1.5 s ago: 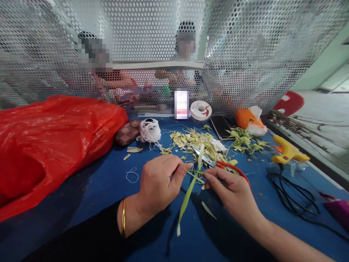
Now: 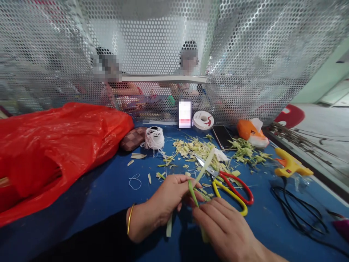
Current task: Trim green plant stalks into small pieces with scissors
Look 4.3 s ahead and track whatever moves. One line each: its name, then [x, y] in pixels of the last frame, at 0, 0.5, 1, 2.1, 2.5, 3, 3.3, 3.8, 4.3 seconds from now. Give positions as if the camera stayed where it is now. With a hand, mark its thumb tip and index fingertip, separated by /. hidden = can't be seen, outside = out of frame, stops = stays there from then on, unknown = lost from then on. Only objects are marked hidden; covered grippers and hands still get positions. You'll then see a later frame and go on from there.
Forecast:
woven green leaf strips: [191, 186] [188, 183] [196, 192] [197, 194] [192, 186] [197, 191] [199, 191] [198, 190] [201, 195]
left hand: [199, 179]/[202, 187] [193, 177]/[198, 178] [210, 190]/[208, 193] [205, 189]/[203, 195] [196, 183]/[200, 187] [206, 186]/[202, 195] [205, 188]/[207, 192] [205, 186]/[206, 188] [209, 192]/[207, 198]
right hand: [202, 218]/[193, 216] [200, 211]/[187, 209] [194, 224]/[183, 218] [206, 186]/[211, 177] [210, 192]/[196, 192] [211, 194]/[202, 199] [206, 190]/[208, 200] [206, 189]/[207, 202] [201, 191]/[208, 187]

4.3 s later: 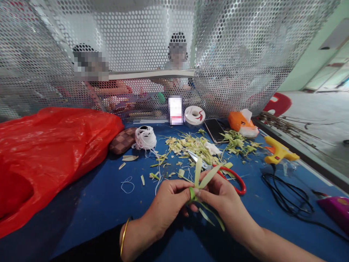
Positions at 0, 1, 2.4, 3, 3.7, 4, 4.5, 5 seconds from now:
woven green leaf strips: [194, 193] [198, 190] [189, 179] [190, 181] [185, 192] [177, 197] [182, 199] [179, 195]
left hand: [201, 189]/[200, 194] [199, 193]/[199, 187] [195, 184]/[195, 182] [194, 187]/[198, 185] [191, 201]/[194, 201] [178, 197]/[182, 197] [186, 206]/[189, 206] [186, 198]/[186, 196]
right hand: [193, 189]/[200, 183] [201, 186]/[202, 189] [196, 187]/[201, 205] [194, 194]/[201, 213] [187, 194]/[201, 213] [180, 213]/[182, 203] [186, 198]/[191, 200] [186, 199]/[189, 200]

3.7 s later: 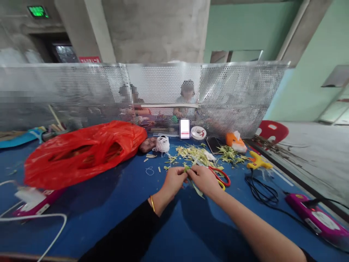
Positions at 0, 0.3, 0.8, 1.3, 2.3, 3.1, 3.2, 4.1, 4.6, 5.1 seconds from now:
woven green leaf strips: [187, 170] [182, 171] [185, 175] [183, 173] [187, 175] [194, 186] [194, 186] [197, 188] [195, 187] [194, 184]
left hand: [190, 175]/[192, 176] [183, 173]/[185, 174] [187, 179]/[189, 179] [187, 175]/[187, 176] [189, 178]/[192, 180] [195, 189]/[197, 193] [194, 188]/[196, 192] [201, 184]/[200, 196] [197, 186]/[199, 190] [196, 183]/[193, 188]
right hand: [188, 171]/[195, 180] [183, 176]/[185, 176] [187, 173]/[190, 177] [187, 174]/[189, 177] [193, 168]/[192, 169] [187, 174]/[192, 181] [188, 175]/[192, 180] [188, 172]/[193, 175] [191, 172]/[192, 177] [195, 173]/[198, 178]

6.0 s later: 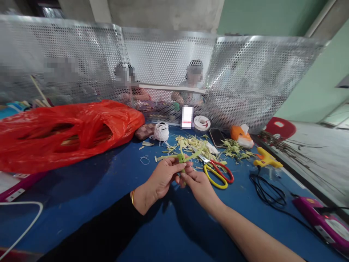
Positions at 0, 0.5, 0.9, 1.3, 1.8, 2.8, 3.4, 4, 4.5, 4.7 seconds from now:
woven green leaf strips: [182, 159] [179, 158] [184, 163] [182, 161] [186, 172] [192, 187] [194, 192] [189, 176] [194, 180] [190, 172]
left hand: [189, 166]/[189, 161] [183, 160]/[185, 158] [188, 169]/[190, 164] [187, 163]/[185, 163] [190, 162]/[191, 176] [201, 187]/[202, 198] [207, 194]/[203, 210] [195, 172]/[196, 180] [199, 181]/[195, 190] [194, 169]/[195, 176]
right hand: [180, 172]/[179, 185] [176, 183]/[176, 199] [192, 166]/[191, 172] [191, 171]/[196, 183] [191, 163]/[195, 172] [185, 173]/[190, 177] [189, 168]/[196, 175] [191, 164]/[195, 172] [193, 162]/[197, 170] [196, 157]/[194, 162]

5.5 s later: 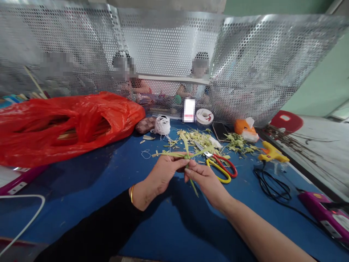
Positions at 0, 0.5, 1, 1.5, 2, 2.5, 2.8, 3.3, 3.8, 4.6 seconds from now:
woven green leaf strips: [187, 156] [183, 154] [187, 160] [187, 160] [187, 160] [186, 160] [185, 161] [185, 163] [191, 168] [195, 175]
left hand: [195, 161]/[194, 158] [189, 157]/[186, 153] [196, 164]/[190, 165] [194, 163]/[187, 165] [187, 151]/[189, 163] [196, 164]/[188, 166] [196, 165]/[188, 167] [188, 152]/[191, 166] [197, 168]/[194, 174] [201, 171]/[199, 182]
right hand: [183, 168]/[187, 183] [184, 168]/[191, 183] [193, 158]/[197, 164] [198, 155]/[202, 164] [202, 152]/[203, 144] [191, 169]/[199, 182] [190, 172]/[200, 183] [194, 156]/[194, 170] [193, 160]/[198, 167] [195, 160]/[194, 162]

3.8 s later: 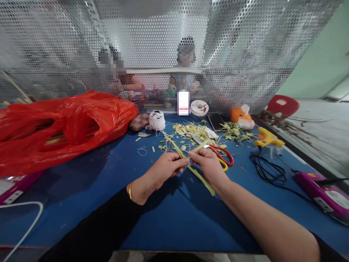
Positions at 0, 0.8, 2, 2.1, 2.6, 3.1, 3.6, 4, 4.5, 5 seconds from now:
woven green leaf strips: [186, 161] [190, 168] [181, 151] [181, 151] [183, 152] [180, 152] [181, 150] [182, 151] [180, 152] [184, 150]
left hand: [192, 160]/[190, 167] [196, 163]/[195, 174] [182, 152]/[186, 151] [183, 154]/[185, 150] [189, 155]/[188, 153] [186, 155]/[186, 152] [184, 147]/[185, 148] [188, 152]/[186, 153] [186, 153]/[185, 155] [179, 143]/[184, 150]
right hand: [187, 152]/[193, 159] [189, 153]/[189, 155] [195, 151]/[196, 161] [185, 158]/[186, 166] [179, 165]/[180, 173] [178, 171]/[181, 180] [178, 165]/[182, 175] [191, 149]/[189, 149] [187, 159]/[181, 165] [196, 149]/[188, 152]

